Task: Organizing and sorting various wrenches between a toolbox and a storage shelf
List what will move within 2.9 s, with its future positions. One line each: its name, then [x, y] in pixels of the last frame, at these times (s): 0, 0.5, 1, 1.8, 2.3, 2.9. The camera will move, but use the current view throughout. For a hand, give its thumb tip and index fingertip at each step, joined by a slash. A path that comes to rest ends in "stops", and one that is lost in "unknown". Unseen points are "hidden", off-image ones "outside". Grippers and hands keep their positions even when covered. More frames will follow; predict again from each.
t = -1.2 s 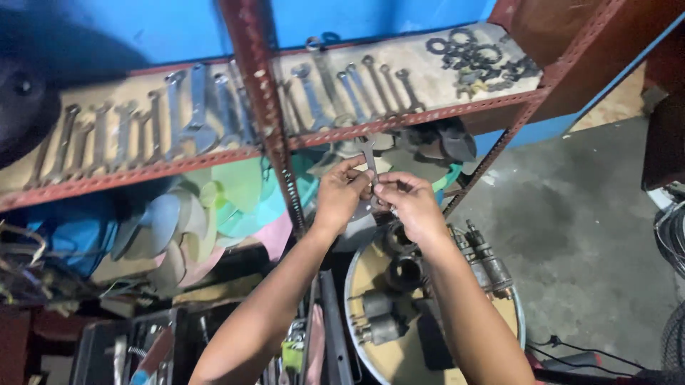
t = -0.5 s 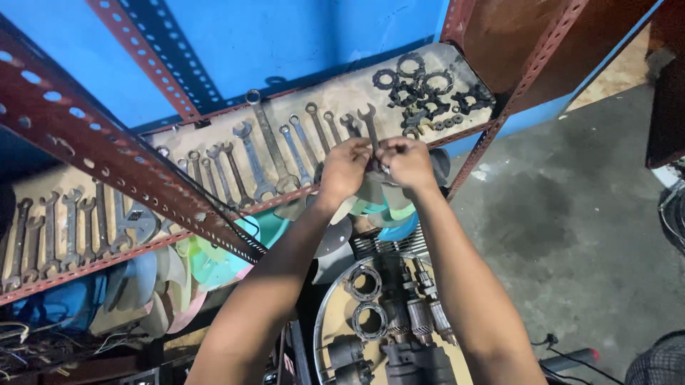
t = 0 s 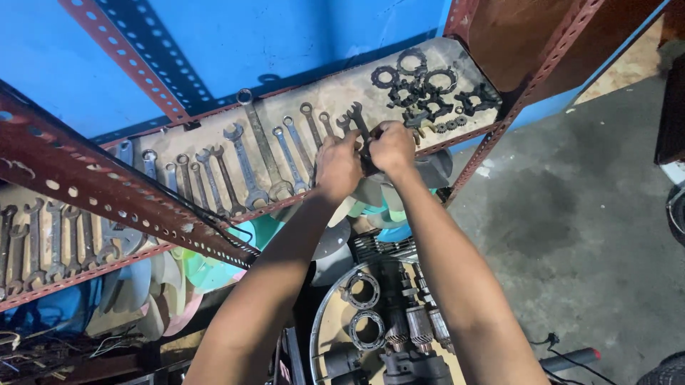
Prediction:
small dark metal part: [414, 126] [414, 126] [414, 126] [419, 119] [414, 127] [398, 204]
left hand: [355, 157]/[361, 134] [355, 161]/[358, 139] [361, 156]/[361, 141] [408, 130]/[403, 123] [405, 125]/[400, 122] [394, 190]/[392, 183]
right hand: [373, 136]/[372, 136] [376, 154]/[378, 153] [382, 153]/[382, 148] [422, 131]/[422, 110] [414, 133]/[414, 118] [400, 204]/[404, 178]

